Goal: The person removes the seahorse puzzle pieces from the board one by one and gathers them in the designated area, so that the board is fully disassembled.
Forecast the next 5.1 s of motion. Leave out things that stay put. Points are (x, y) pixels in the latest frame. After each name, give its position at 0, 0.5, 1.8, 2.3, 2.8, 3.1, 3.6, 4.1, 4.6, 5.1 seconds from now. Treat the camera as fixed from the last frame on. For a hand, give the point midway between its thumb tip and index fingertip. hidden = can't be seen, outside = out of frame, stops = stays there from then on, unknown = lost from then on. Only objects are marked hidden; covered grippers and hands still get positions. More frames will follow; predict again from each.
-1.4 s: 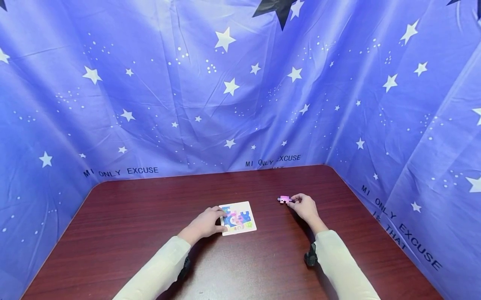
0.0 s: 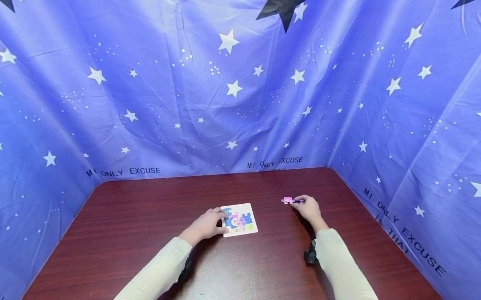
right hand: (298, 204) (297, 203) (298, 201) (298, 202) (296, 200) (288, 199) (276, 200) (267, 201) (261, 204) (253, 207)

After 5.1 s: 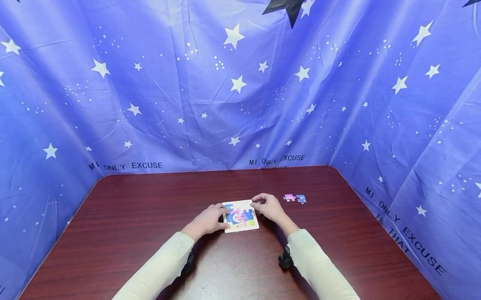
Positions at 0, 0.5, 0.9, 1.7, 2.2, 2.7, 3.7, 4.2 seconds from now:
right hand: (255, 204) (248, 207) (243, 209) (238, 210) stops

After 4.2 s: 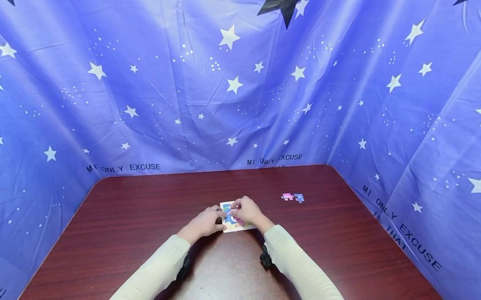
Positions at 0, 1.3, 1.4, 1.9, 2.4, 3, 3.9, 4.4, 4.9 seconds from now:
blue and green corner jigsaw piece: (227, 207) (227, 207) (227, 207) (227, 207) (227, 206) (228, 206) (232, 204) (237, 203) (242, 203)
right hand: (234, 213) (235, 213) (235, 213) (234, 212) (234, 211) (235, 211) (239, 209) (244, 207) (250, 207)

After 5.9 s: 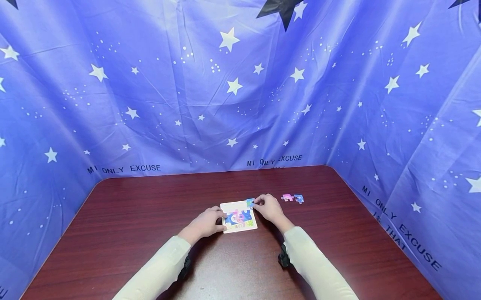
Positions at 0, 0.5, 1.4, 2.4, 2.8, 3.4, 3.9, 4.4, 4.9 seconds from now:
blue and green corner jigsaw piece: (250, 203) (254, 202) (262, 201) (271, 200) stops
right hand: (257, 206) (261, 205) (269, 206) (279, 204) stops

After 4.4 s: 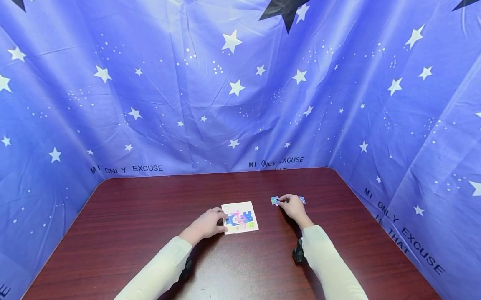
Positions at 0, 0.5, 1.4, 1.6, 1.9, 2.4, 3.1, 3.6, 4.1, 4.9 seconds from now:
right hand: (283, 203) (282, 203) (282, 203) (282, 204) (281, 204) (273, 208) (259, 214) (254, 217) stops

